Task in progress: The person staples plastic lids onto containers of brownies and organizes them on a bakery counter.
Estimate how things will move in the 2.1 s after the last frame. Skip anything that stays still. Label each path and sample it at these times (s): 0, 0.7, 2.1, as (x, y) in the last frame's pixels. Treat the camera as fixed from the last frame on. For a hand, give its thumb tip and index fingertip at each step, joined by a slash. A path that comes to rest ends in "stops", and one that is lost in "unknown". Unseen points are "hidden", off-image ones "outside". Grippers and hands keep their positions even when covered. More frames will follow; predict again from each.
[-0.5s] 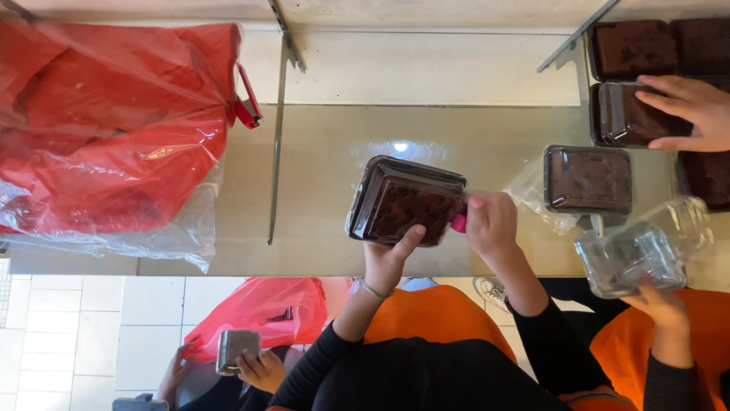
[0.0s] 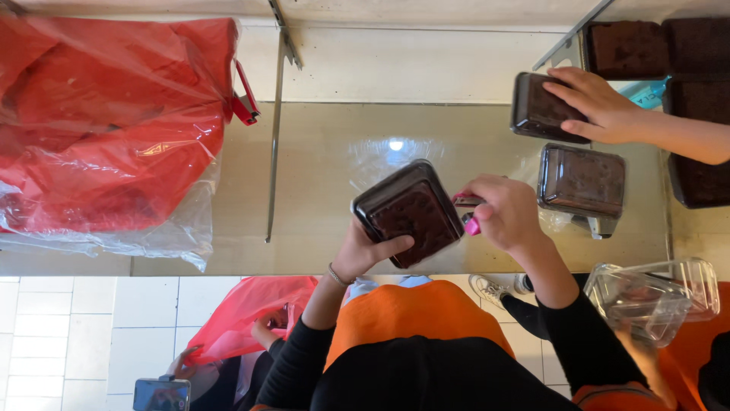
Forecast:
lidded plastic brownie container: (408, 213) (395, 254) (350, 308)
small pink stapler: (470, 212) (444, 216) (455, 242)
left hand: (416, 245)/(409, 212) (395, 284)/(395, 237) (330, 298)/(331, 279)
right hand: (473, 220)/(462, 209) (430, 253)/(452, 219) (476, 251)/(436, 246)

